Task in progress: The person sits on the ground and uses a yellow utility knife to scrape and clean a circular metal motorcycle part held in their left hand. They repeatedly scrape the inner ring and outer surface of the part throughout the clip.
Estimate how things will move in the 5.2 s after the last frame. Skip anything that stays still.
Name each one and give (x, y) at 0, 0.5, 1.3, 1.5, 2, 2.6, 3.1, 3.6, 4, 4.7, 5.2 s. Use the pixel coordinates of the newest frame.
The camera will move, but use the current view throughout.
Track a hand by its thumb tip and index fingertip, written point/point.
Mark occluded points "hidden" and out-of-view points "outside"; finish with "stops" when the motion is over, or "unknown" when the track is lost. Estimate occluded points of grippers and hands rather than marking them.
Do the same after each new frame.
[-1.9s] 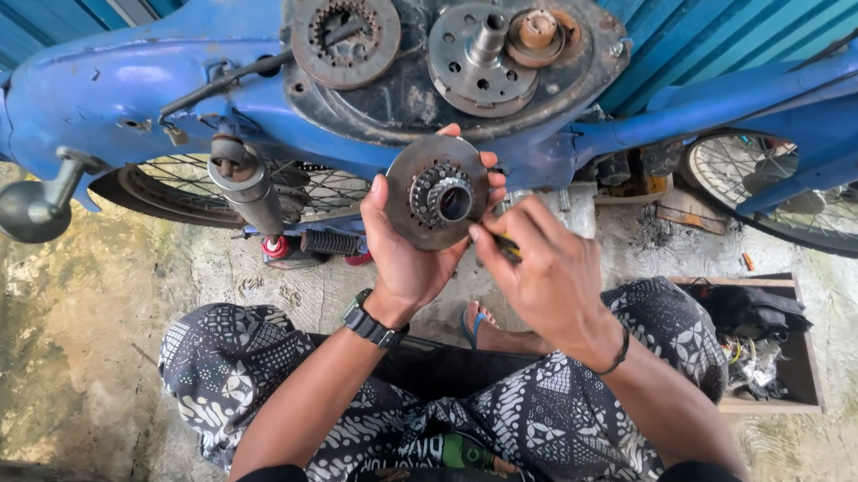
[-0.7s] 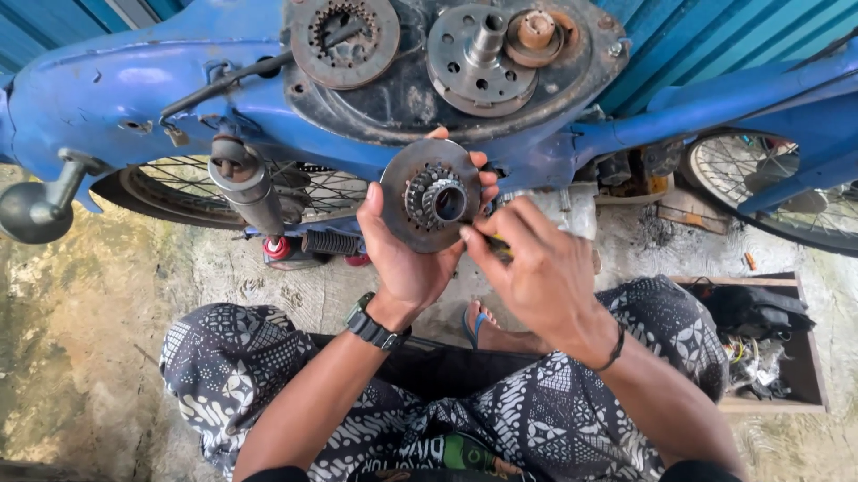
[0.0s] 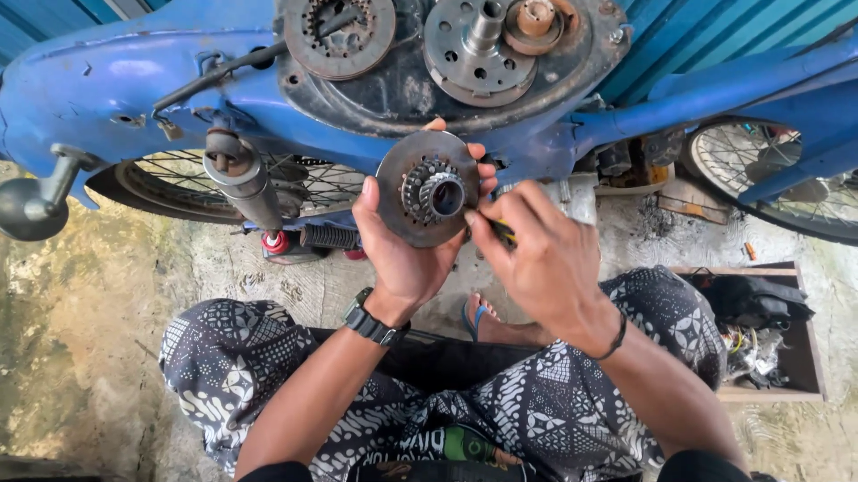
yellow utility knife: (504, 234) (494, 241) (509, 232) (501, 239) (501, 238) (493, 247) (496, 246) (500, 242) (490, 248) stops
left hand: (370, 180)/(442, 127) (369, 177)/(441, 126) (372, 177)/(450, 135) (373, 177)/(449, 135) (365, 179)/(442, 133) (360, 177)/(435, 129) (358, 179)/(433, 130) (354, 179)/(430, 130) stops
right hand: (468, 216)/(494, 223) (460, 226)/(485, 232) (472, 219)/(496, 218) (463, 229)/(488, 228) (463, 222)/(490, 230) (460, 229)/(481, 236) (462, 230)/(486, 240) (465, 225)/(490, 232) (454, 239)/(478, 238) stops

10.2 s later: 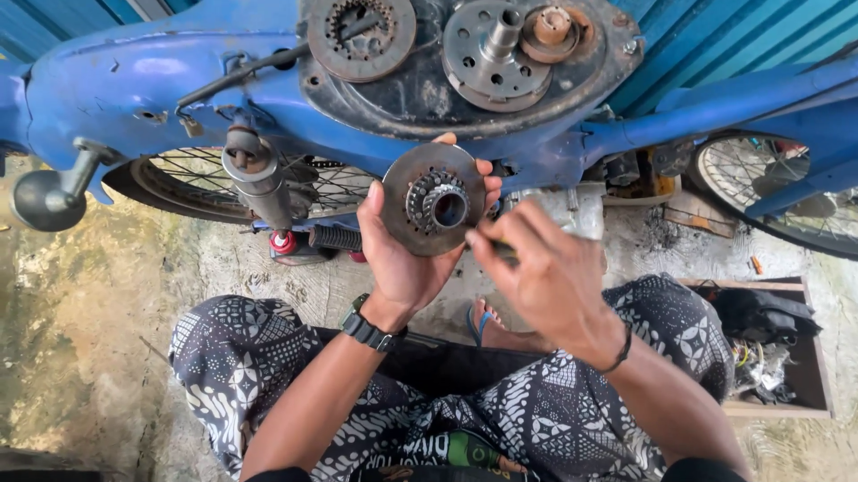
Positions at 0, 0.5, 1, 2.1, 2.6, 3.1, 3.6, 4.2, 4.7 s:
round metal clutch plate with center gear: (434, 199) (438, 200) (438, 201) (436, 200) (434, 201) (429, 198) (424, 201) (435, 217) (467, 214)
yellow utility knife: (503, 249) (514, 244) (515, 242) (497, 253) (495, 257) (493, 258) (542, 231) (522, 250) (545, 248)
left hand: (375, 184)/(453, 142) (381, 181)/(460, 143) (382, 183)/(462, 147) (381, 179)/(462, 145) (377, 181)/(458, 146) (375, 178)/(454, 142) (359, 183)/(440, 141) (369, 198)/(454, 156) (400, 206)/(459, 189)
right hand: (467, 239)/(494, 241) (477, 232)/(504, 236) (480, 229)/(504, 229) (463, 240)/(488, 244) (465, 243)/(491, 250) (462, 247)/(489, 249) (510, 226)/(509, 212) (487, 249)/(494, 222) (512, 226)/(506, 224)

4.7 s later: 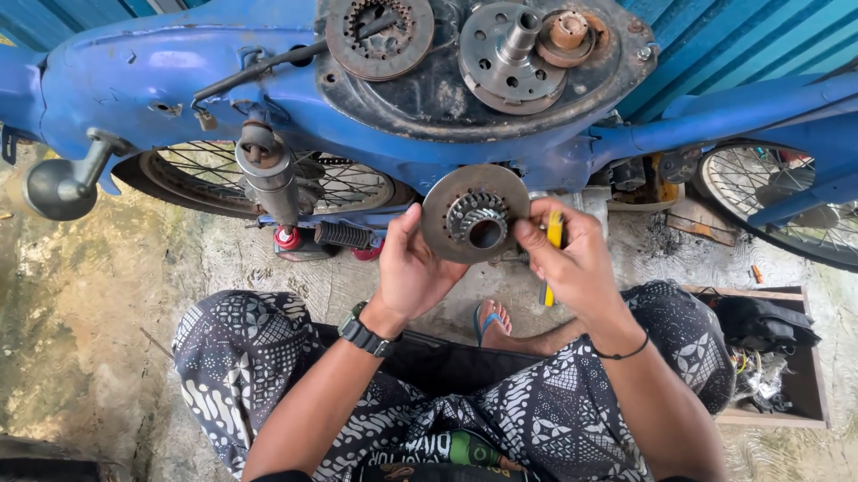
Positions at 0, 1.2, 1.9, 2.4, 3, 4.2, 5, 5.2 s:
round metal clutch plate with center gear: (476, 214) (445, 213) (446, 207) (443, 211) (453, 139) (443, 169) (450, 174) (450, 177)
yellow utility knife: (552, 250) (541, 234) (524, 256) (531, 262) (523, 226) (524, 232) (522, 238) (537, 229)
left hand: (410, 204)/(470, 189) (386, 194)/(449, 155) (390, 195)/(443, 150) (379, 198)/(446, 148) (383, 118)/(458, 58) (378, 154)/(441, 109) (388, 157)/(450, 118) (387, 162)/(450, 121)
right hand: (520, 227)/(514, 225) (520, 236)/(513, 212) (508, 256)/(511, 237) (517, 262)/(520, 241) (503, 234)/(507, 200) (505, 236)/(520, 221) (505, 245)/(519, 227) (522, 232)/(535, 219)

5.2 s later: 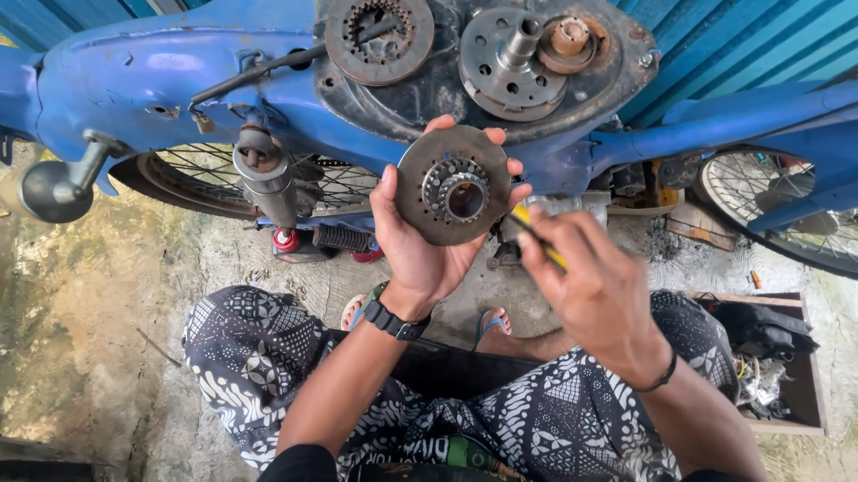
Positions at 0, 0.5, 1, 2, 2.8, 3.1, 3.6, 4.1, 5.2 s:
yellow utility knife: (540, 237) (542, 238) (541, 235) (528, 240) (525, 242) (512, 257) stops
left hand: (390, 169)/(454, 128) (390, 168)/(452, 128) (390, 168)/(452, 127) (388, 174)/(445, 131) (379, 183)/(432, 134) stops
right hand: (525, 240)/(538, 227) (525, 241)/(537, 225) (524, 236)/(534, 217) (514, 246)/(524, 228) (508, 246)/(524, 233) (495, 261)/(510, 246) stops

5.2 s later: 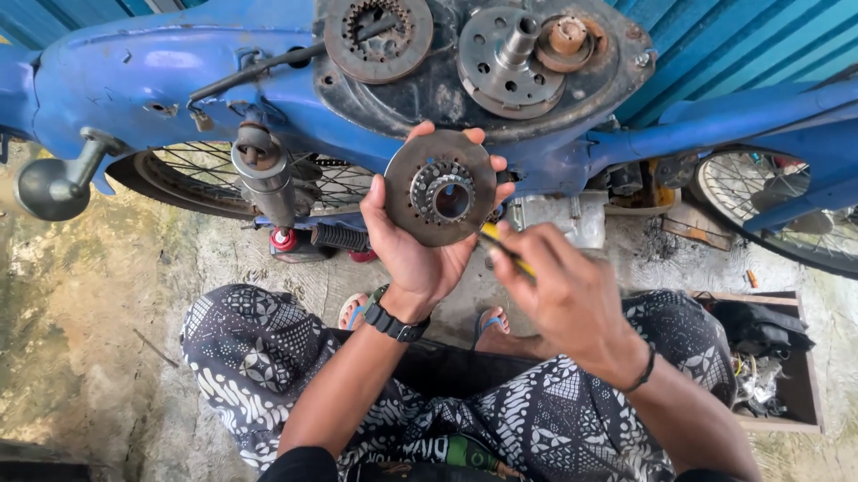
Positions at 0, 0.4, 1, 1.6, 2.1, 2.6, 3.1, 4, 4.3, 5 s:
yellow utility knife: (511, 253) (531, 236) (526, 241) (533, 235) (536, 233) (532, 239) (531, 237) (510, 251) (521, 245) (509, 253)
left hand: (378, 178)/(434, 133) (386, 174)/(444, 132) (389, 165)/(455, 129) (391, 167)/(455, 131) (393, 165)/(454, 131) (393, 165)/(456, 131) (395, 165)/(457, 135) (392, 165)/(454, 135) (390, 165)/(452, 135) (381, 167)/(443, 135)
right hand: (494, 259)/(509, 243) (511, 240)/(527, 229) (514, 242)/(519, 225) (517, 237)/(527, 219) (520, 232)/(528, 216) (516, 237)/(526, 222) (515, 241)/(527, 226) (496, 255)/(509, 242) (503, 250)/(517, 235) (496, 258)/(507, 242)

